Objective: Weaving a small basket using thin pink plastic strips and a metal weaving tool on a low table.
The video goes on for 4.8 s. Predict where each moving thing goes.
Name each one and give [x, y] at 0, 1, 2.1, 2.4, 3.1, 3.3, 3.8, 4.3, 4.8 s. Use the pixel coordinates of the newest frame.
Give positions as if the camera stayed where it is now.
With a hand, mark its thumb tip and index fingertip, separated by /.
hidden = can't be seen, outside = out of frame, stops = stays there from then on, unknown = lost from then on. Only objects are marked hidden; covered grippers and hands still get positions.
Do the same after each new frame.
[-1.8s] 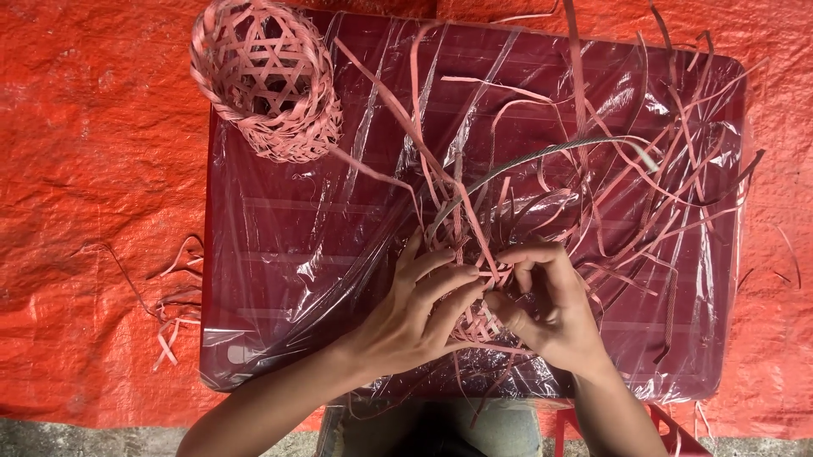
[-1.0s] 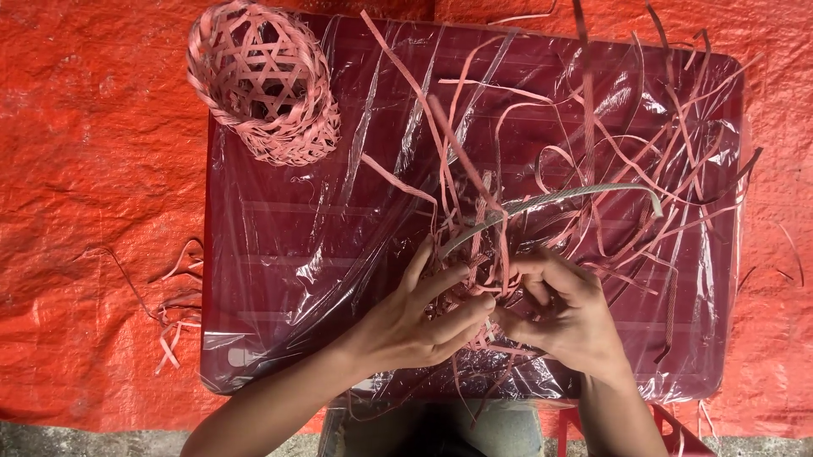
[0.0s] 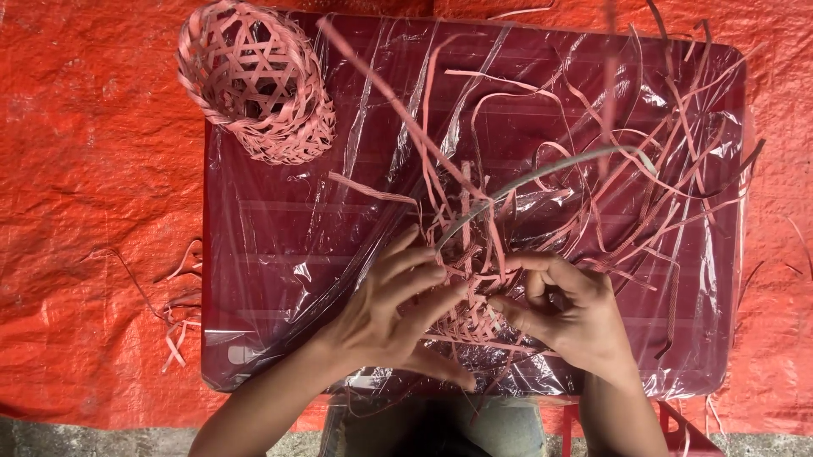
left hand: [472, 397]/[462, 285] [471, 297]/[465, 280] [471, 291]/[475, 267] [468, 283]/[477, 270] [468, 294]/[479, 280] [464, 286]/[483, 265] [470, 299]/[477, 277] [467, 310]/[464, 278] [459, 298]/[459, 286]
right hand: [498, 305]/[507, 268] [489, 299]/[501, 266] [490, 288]/[490, 271] [489, 287]/[489, 269] [492, 294]/[496, 283] [490, 292]/[497, 283] [485, 296]/[492, 290] [485, 295]/[489, 291] [483, 296]/[480, 275]

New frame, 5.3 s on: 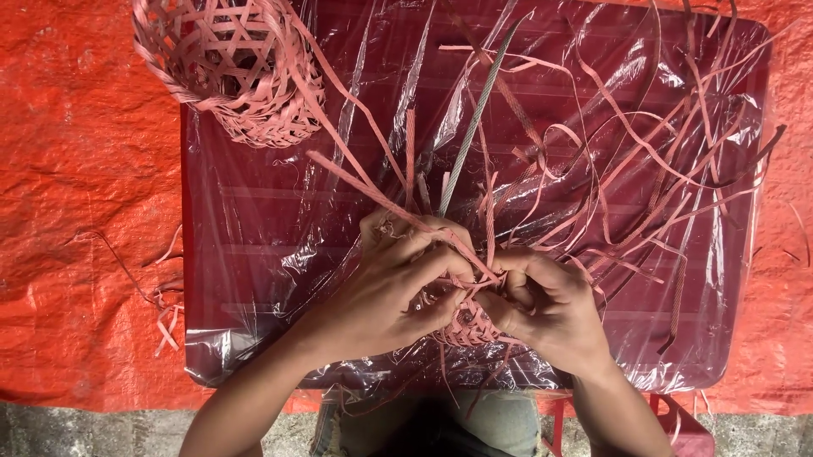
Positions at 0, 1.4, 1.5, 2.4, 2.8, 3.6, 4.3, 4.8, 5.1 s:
partly woven pink basket with loose strip ends: [467, 297] [456, 293] [453, 290] [459, 276] [461, 267] [460, 272] [461, 282] stops
left hand: [459, 304]/[458, 283] [448, 301]/[469, 281] [445, 288]/[478, 264] [484, 348]/[450, 233] [435, 309]/[439, 220] [454, 343]/[439, 223] [426, 272]/[435, 249] [429, 269]/[423, 251] [432, 260]/[432, 232]
right hand: [483, 295]/[482, 269] [480, 301]/[485, 272] [480, 298]/[486, 268] [495, 279]/[504, 253] [502, 271]/[509, 246] [512, 268]/[517, 247] [513, 269]/[516, 252] [503, 276]/[506, 257] [500, 278]/[503, 257]

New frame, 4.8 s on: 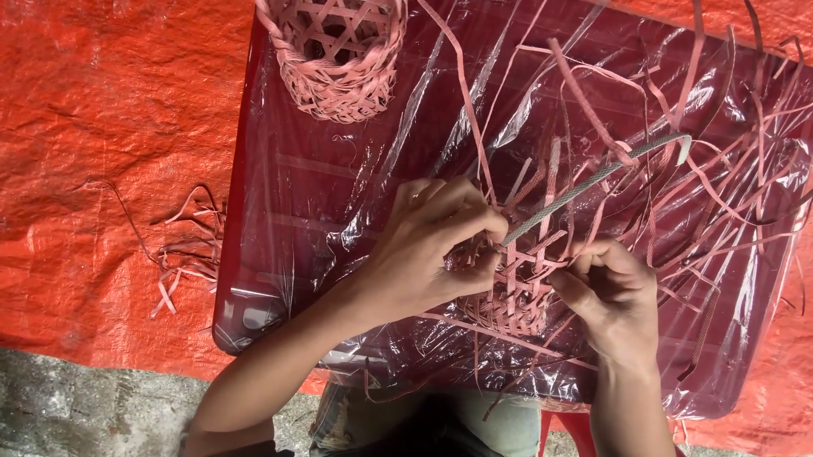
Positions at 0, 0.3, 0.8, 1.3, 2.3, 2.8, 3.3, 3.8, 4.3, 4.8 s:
partly woven pink basket with loose strip ends: [512, 279] [515, 278] [519, 285] [529, 290] [521, 291] [519, 291] [514, 293] stops
left hand: [493, 263]/[494, 244] [494, 254]/[503, 225] [500, 266]/[523, 228] [518, 294]/[528, 261] [499, 271]/[534, 261] [519, 298]/[534, 265] [515, 293]/[529, 266] [529, 307]/[530, 264] [532, 304]/[525, 258] [534, 317]/[533, 255]
right hand: [558, 280]/[568, 261] [558, 282]/[567, 261] [548, 283]/[558, 261] [540, 294]/[555, 266] [545, 289]/[567, 262] [556, 295]/[567, 267] [539, 295]/[553, 250] [535, 302]/[549, 272] [534, 303]/[542, 271] [534, 302]/[542, 273]

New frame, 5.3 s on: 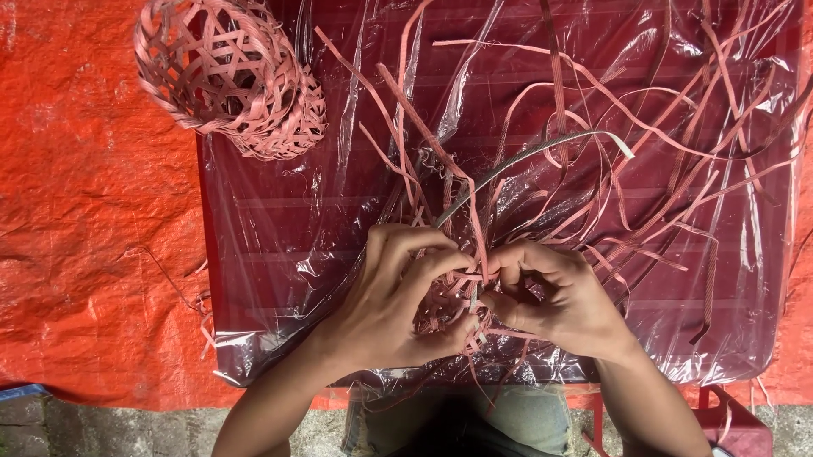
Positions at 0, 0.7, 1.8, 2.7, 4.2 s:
partly woven pink basket with loose strip ends: [455, 302] [452, 305] [454, 307] [472, 311] [455, 322]
left hand: [471, 322]/[464, 259] [481, 319]/[463, 260] [481, 318]/[463, 272] [463, 281]/[472, 268] [454, 289]/[446, 288]
right hand: [489, 298]/[487, 280] [479, 306]/[479, 271] [489, 306]/[478, 290] [487, 297]/[481, 285] [470, 311]/[464, 307]

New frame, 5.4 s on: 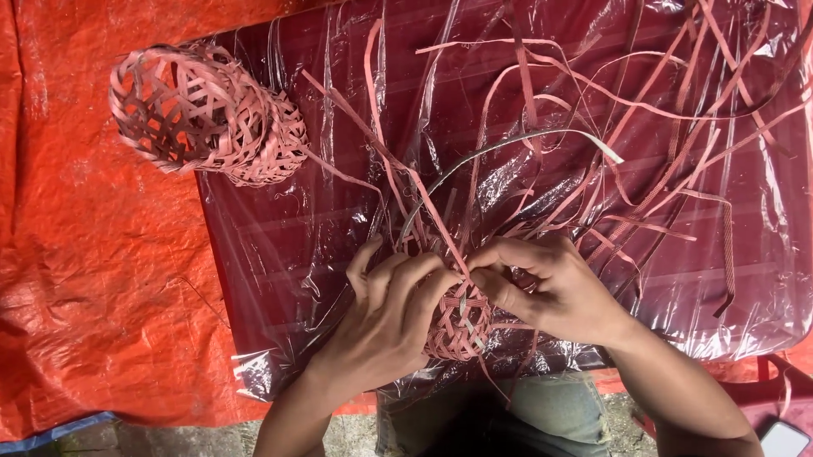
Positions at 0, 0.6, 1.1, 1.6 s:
left hand: [407, 298]/[445, 273] [430, 289]/[454, 270] [430, 287]/[446, 280] [443, 294]/[453, 295]

